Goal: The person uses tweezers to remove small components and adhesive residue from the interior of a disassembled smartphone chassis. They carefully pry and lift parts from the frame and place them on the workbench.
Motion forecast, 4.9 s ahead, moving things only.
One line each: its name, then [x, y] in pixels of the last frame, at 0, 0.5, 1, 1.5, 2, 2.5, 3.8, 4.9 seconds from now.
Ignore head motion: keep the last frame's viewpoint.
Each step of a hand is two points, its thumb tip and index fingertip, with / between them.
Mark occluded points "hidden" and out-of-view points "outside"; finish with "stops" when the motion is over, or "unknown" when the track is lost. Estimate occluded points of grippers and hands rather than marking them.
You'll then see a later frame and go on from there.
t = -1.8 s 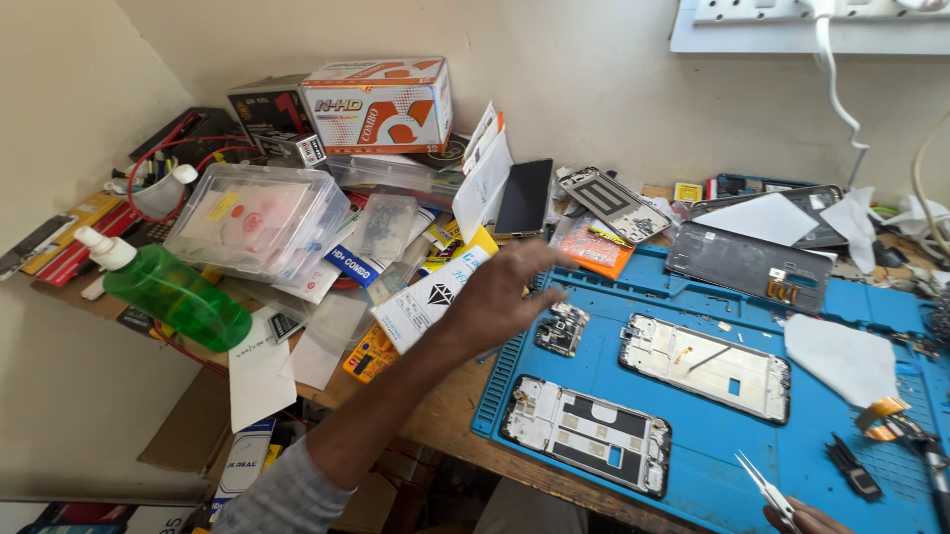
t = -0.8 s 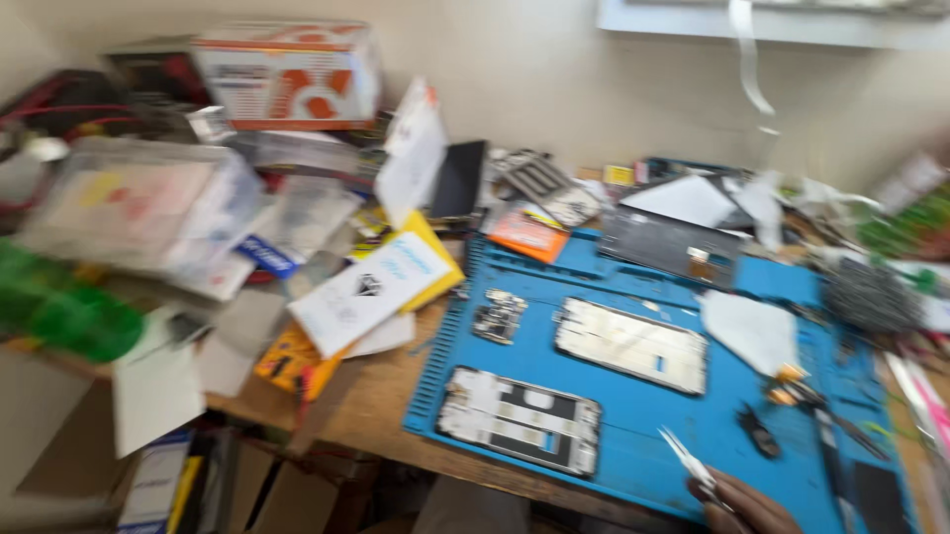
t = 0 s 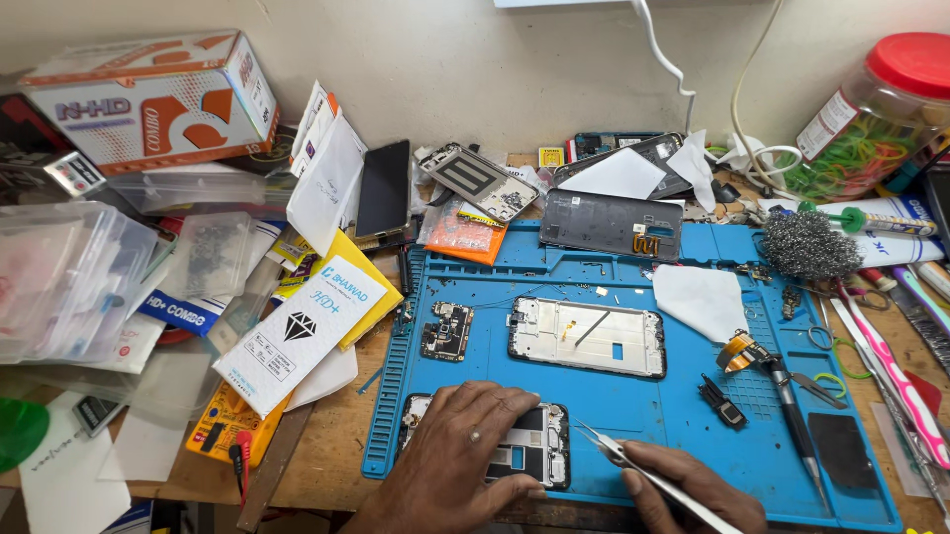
metal tweezers: [665, 487] [684, 468] [706, 463] [725, 431] [780, 447] [765, 381] [743, 351] [838, 375]
phone chassis with black and silver panels: [487, 442] [484, 443] [494, 423] [507, 426] [478, 423] [568, 387] [563, 380] [565, 375]
left hand: [538, 491]/[528, 398] [541, 523]/[548, 405] [548, 504]/[561, 386] [457, 356]/[548, 363] [429, 343]/[517, 355] [621, 402]/[615, 335] [522, 302]/[603, 310] [567, 357]/[600, 350]
right hand: [632, 469]/[633, 445] [677, 471]/[666, 443] [703, 473]/[697, 449] [672, 413]/[658, 397] [694, 421]/[692, 407] [791, 369]/[731, 384] [645, 335]/[655, 327] [745, 356]/[757, 344]

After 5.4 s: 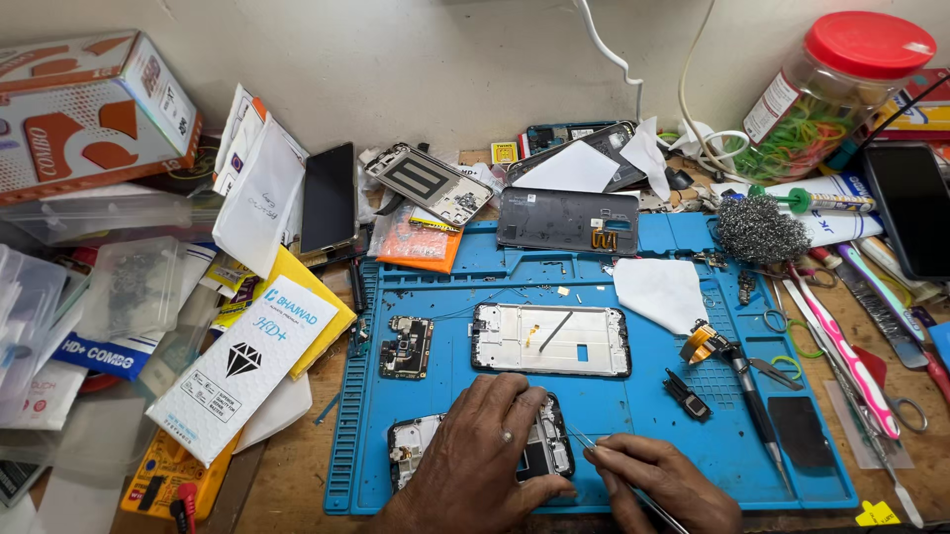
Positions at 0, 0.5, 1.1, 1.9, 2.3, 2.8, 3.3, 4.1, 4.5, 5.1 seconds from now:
metal tweezers: [635, 491] [645, 482] [668, 477] [664, 449] [659, 466] [663, 460] [669, 415] [743, 426] [731, 414] [754, 460]
phone chassis with black and silver panels: [482, 446] [483, 449] [480, 452] [481, 455] [482, 454] [481, 458] [482, 451] [538, 431] [536, 431] [524, 444]
left hand: [568, 498]/[536, 393] [546, 506]/[535, 396] [543, 515]/[537, 409] [544, 516]/[539, 418] [545, 513]/[540, 417] [538, 516]/[539, 421] [549, 513]/[553, 404] [595, 495]/[612, 397] [597, 495]/[615, 396] [594, 432]/[587, 425]
right hand: [606, 469]/[600, 447] [591, 458]/[588, 434] [609, 457]/[609, 437] [611, 438]/[611, 436] [605, 451]/[604, 434] [611, 451]/[606, 436] [622, 416]/[610, 414] [671, 413]/[660, 407] [664, 408]/[652, 402] [679, 429]/[672, 422]

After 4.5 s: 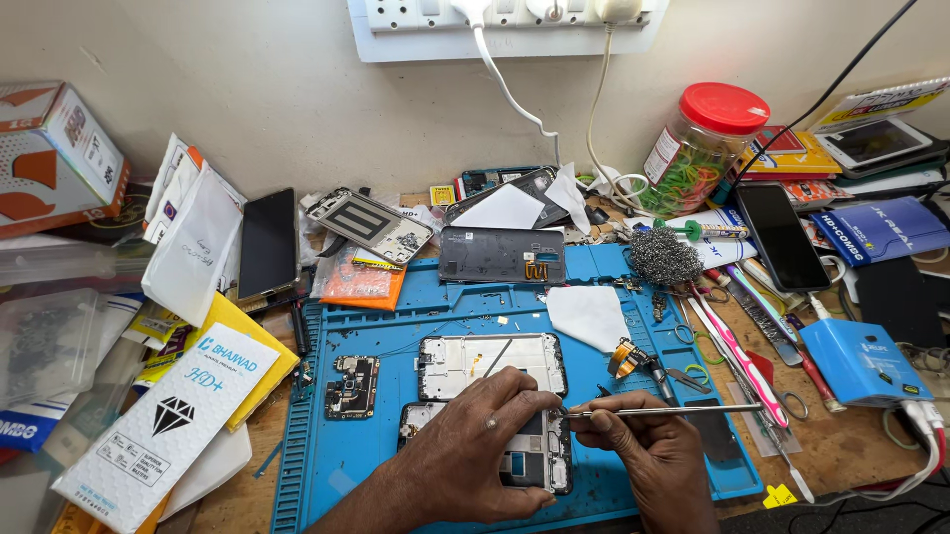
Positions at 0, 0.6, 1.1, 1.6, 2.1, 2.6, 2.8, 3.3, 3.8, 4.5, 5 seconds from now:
metal tweezers: [659, 411] [684, 452] [684, 455] [699, 466] [678, 472] [681, 471] [655, 501] [607, 502] [644, 480] [646, 459] [647, 457]
phone chassis with black and silver panels: [487, 448] [477, 462] [477, 462] [477, 462] [487, 461] [490, 456] [489, 451] [492, 445] [504, 444] [515, 455] [512, 459]
left hand: [543, 501]/[554, 404] [537, 441]/[531, 435] [491, 356]/[496, 352] [448, 445]/[461, 391] [410, 516]/[410, 418] [414, 522]/[405, 430] [415, 523]/[403, 433] [419, 507]/[406, 435] outside/[423, 448] [437, 491]/[452, 455] [434, 495]/[453, 446]
right hand: [602, 412]/[592, 408] [618, 431]/[613, 426] [624, 433]/[619, 425] [635, 442]/[635, 423] [638, 439]/[630, 421] [639, 439]/[628, 420] [621, 470]/[608, 436] [565, 480]/[567, 458] [596, 453]/[603, 435] [604, 448]/[615, 426] [604, 447]/[616, 423]

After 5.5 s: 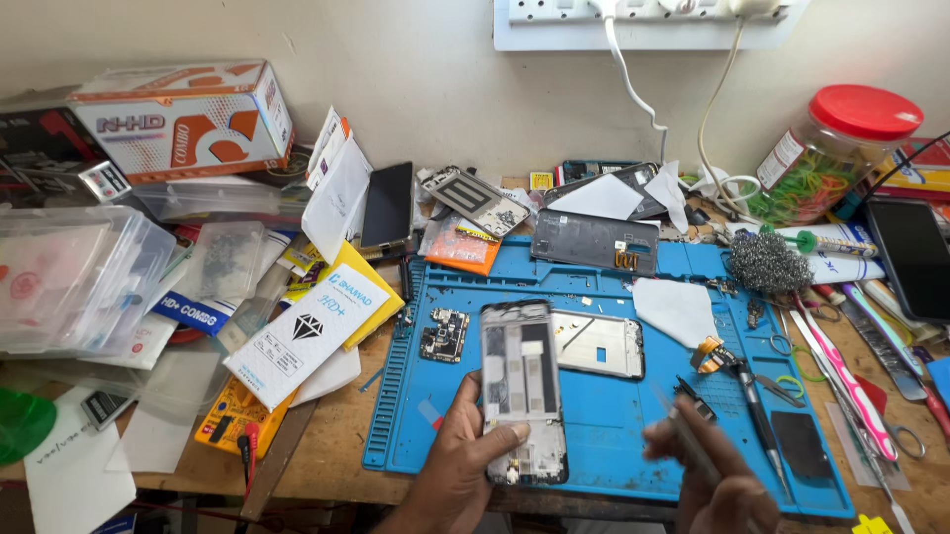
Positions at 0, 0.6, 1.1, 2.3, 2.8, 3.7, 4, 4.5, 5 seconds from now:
metal tweezers: [695, 445] [600, 485] [596, 483] [592, 484] [591, 477] [595, 475] [607, 444] [584, 448] [577, 449]
phone chassis with black and silver panels: [522, 392] [519, 395] [518, 396] [514, 396] [510, 391] [510, 390] [504, 384] [508, 390] [502, 402]
left hand: [523, 425]/[508, 370] [527, 429]/[495, 358] [523, 428]/[489, 360] [521, 425]/[489, 358] [520, 420]/[490, 357] [517, 420]/[484, 356] [514, 430]/[477, 358] [523, 448]/[487, 364] [518, 415]/[507, 370]
right hand: [742, 474]/[684, 413] [583, 488]/[585, 455] [579, 482]/[578, 447] [573, 475]/[572, 446] [576, 465]/[576, 437] [581, 463]/[578, 433] [573, 431]/[577, 410] [551, 417]/[553, 397] [548, 416]/[557, 407]

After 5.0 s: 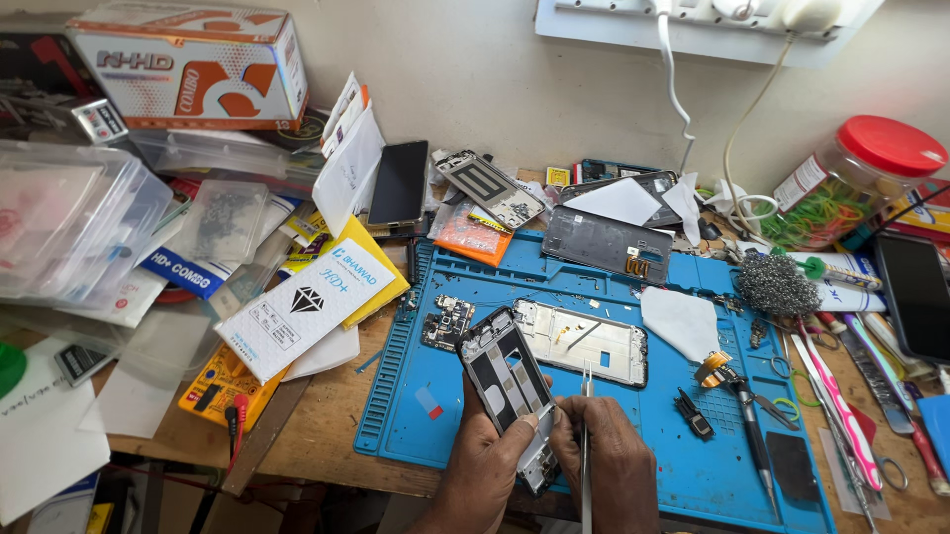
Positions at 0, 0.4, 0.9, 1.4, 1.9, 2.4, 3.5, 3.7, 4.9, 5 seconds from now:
metal tweezers: [586, 457] [587, 458] [588, 456] [592, 457] [592, 451] [584, 457] [648, 450] [622, 467] [602, 472] [603, 471]
left hand: [533, 416]/[522, 368] [528, 417]/[526, 374] [527, 417]/[522, 371] [527, 418]/[521, 372] [522, 419]/[503, 358] [527, 423]/[513, 369] [519, 413]/[506, 362] [519, 421]/[502, 352] stops
right hand: [559, 419]/[569, 412] [559, 417]/[569, 415] [560, 419]/[569, 416] [564, 419]/[571, 416] [557, 425]/[567, 406] [557, 418]/[563, 407] [681, 463]/[646, 413] [612, 470]/[614, 434] [591, 462]/[589, 432] [594, 462]/[591, 433]

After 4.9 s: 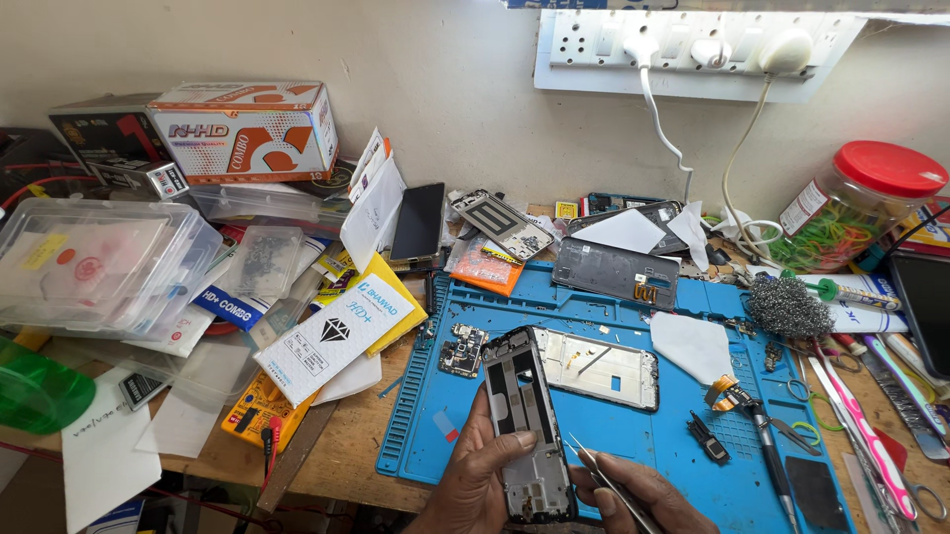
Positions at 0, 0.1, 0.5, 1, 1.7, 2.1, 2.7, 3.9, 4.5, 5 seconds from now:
metal tweezers: [615, 492] [615, 491] [617, 499] [618, 499] [622, 499] [621, 498] [609, 500] [626, 502] [653, 497] [685, 477]
phone chassis with black and silver panels: [528, 426] [527, 423] [528, 423] [527, 423] [529, 423] [527, 420] [528, 423] [525, 429] [514, 419] [562, 453]
left hand: [525, 436]/[510, 371] [529, 434]/[512, 371] [530, 436]/[505, 370] [532, 436]/[506, 367] [530, 435]/[507, 369] [532, 433]/[508, 367] [531, 435]/[506, 370] [528, 439]/[509, 376] [514, 430]/[505, 364] [558, 443]/[596, 421]
right hand: [602, 482]/[600, 453] [605, 482]/[602, 453] [606, 489]/[602, 461] [602, 489]/[599, 462] [612, 490]/[604, 465] [604, 489]/[604, 463] [600, 492]/[600, 465] [614, 483]/[600, 468] [643, 498]/[627, 465] [625, 464]/[642, 417]

